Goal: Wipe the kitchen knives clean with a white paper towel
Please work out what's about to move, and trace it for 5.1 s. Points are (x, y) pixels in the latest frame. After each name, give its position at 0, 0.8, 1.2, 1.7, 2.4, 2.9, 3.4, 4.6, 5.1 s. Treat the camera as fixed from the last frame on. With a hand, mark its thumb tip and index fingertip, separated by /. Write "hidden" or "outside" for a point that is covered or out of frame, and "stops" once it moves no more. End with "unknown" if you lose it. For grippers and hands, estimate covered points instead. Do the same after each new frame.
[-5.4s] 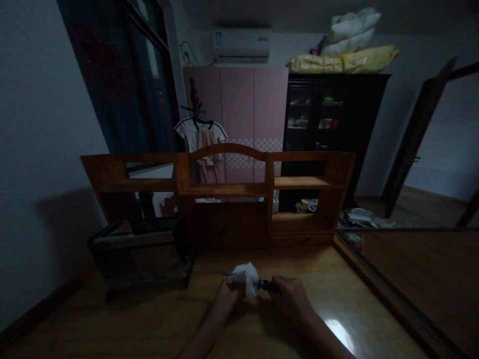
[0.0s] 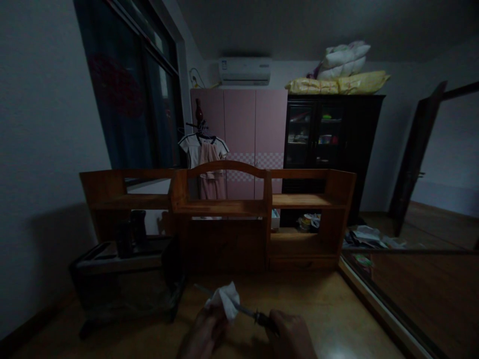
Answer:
black-handled knife honing steel: (251, 314) (251, 322) (247, 318) (256, 310) (252, 319) (252, 312) (252, 314) (248, 324) (249, 316)
white paper towel: (225, 299) (230, 305) (232, 309) (211, 293) (236, 310) (216, 296) (214, 295) (235, 310) (221, 301)
right hand: (275, 326)/(271, 329) (267, 332)/(266, 339) (266, 330)/(264, 334) (279, 321)/(277, 323) (267, 328)/(266, 331) (275, 323)/(275, 327) (274, 326)/(274, 332) (257, 338)/(258, 345) (262, 332)/(264, 339)

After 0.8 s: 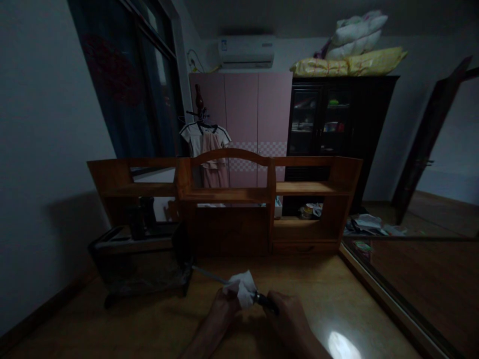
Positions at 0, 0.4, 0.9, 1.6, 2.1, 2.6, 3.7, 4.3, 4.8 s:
black-handled knife honing steel: (256, 296) (252, 293) (260, 287) (256, 294) (257, 288) (256, 290) (253, 298) (254, 291) (252, 291)
white paper towel: (236, 282) (239, 285) (218, 272) (242, 286) (223, 274) (222, 274) (241, 286) (228, 278) (215, 270)
right hand: (270, 305)/(269, 311) (270, 303)/(268, 306) (282, 295)/(280, 297) (270, 302)/(270, 304) (278, 297)/(278, 301) (277, 300)/(277, 305) (261, 309)/(263, 315) (266, 305)/(267, 311) (267, 306)/(267, 310)

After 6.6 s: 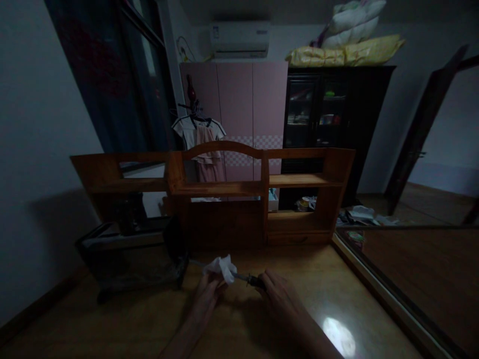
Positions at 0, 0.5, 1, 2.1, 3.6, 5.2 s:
white paper towel: (222, 267) (230, 274) hidden (215, 264) (232, 278) (241, 269)
left hand: (225, 274)/(223, 265) (233, 279)/(234, 270) unknown
right hand: (261, 288)/(260, 288) (258, 294)/(256, 293) (263, 295)/(263, 288) (272, 285)/(272, 283) (257, 298)/(257, 305) (267, 288)/(262, 283)

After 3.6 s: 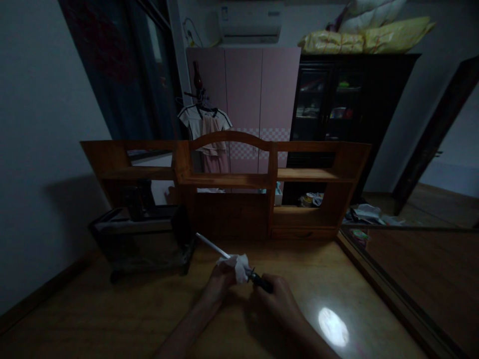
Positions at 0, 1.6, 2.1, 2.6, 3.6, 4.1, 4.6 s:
black-handled knife honing steel: (251, 275) (257, 266) (259, 268) (258, 263) stops
white paper towel: (237, 266) (246, 259) (245, 258) (220, 245) (243, 253) (222, 243) (231, 246)
left hand: (241, 267)/(243, 262) (249, 262)/(248, 255) (246, 262)/(245, 254) (221, 250)/(219, 246) (242, 259)/(241, 251) (221, 248)/(220, 242) (234, 254)/(232, 246)
right hand: (261, 287)/(261, 293) (271, 278)/(266, 274) (273, 280)/(266, 273) (274, 274)/(270, 270) (270, 275)/(271, 278) (273, 275)/(274, 278) (270, 276)/(271, 280)

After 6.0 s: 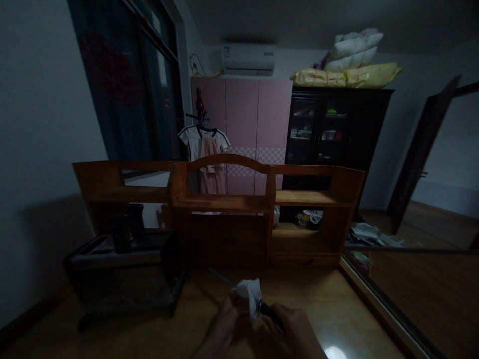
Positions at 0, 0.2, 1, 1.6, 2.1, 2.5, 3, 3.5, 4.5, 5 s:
white paper towel: (249, 294) (249, 296) (234, 285) (241, 291) (221, 276) (214, 271) (245, 298) (227, 280) (238, 288) (208, 270)
left hand: (251, 301)/(251, 290) (251, 302)/(251, 291) (240, 292)/(237, 282) (245, 301)/(243, 291) (222, 278)/(220, 270) (217, 279)/(215, 271) (248, 304)/(247, 293) (229, 286)/(227, 279) (242, 296)/(242, 290) (210, 275)/(207, 272)

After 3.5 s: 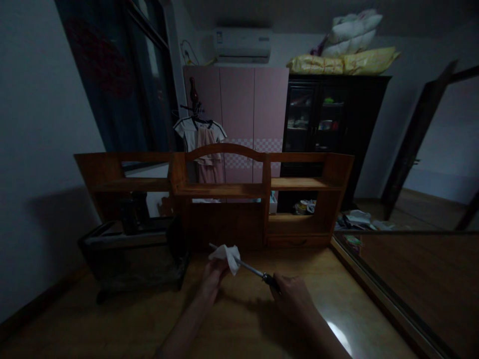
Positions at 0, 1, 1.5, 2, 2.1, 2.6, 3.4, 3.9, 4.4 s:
white paper towel: (228, 256) (238, 262) (210, 250) (244, 263) (244, 264) (230, 257) (247, 270) (229, 257) (212, 249)
left hand: (230, 261)/(228, 256) (241, 267)/(242, 263) (213, 254)/(210, 252) (244, 267)/(241, 258) (247, 270)/(244, 260) (232, 261)/(230, 256) (246, 273)/(248, 265) (231, 262)/(231, 257) (215, 253)/(213, 246)
right hand: (275, 285)/(274, 288) (273, 285)/(273, 287) (275, 284)/(275, 286) (264, 289)/(266, 296) (262, 292)/(264, 300) (263, 294)/(270, 303) (261, 290)/(264, 298) stops

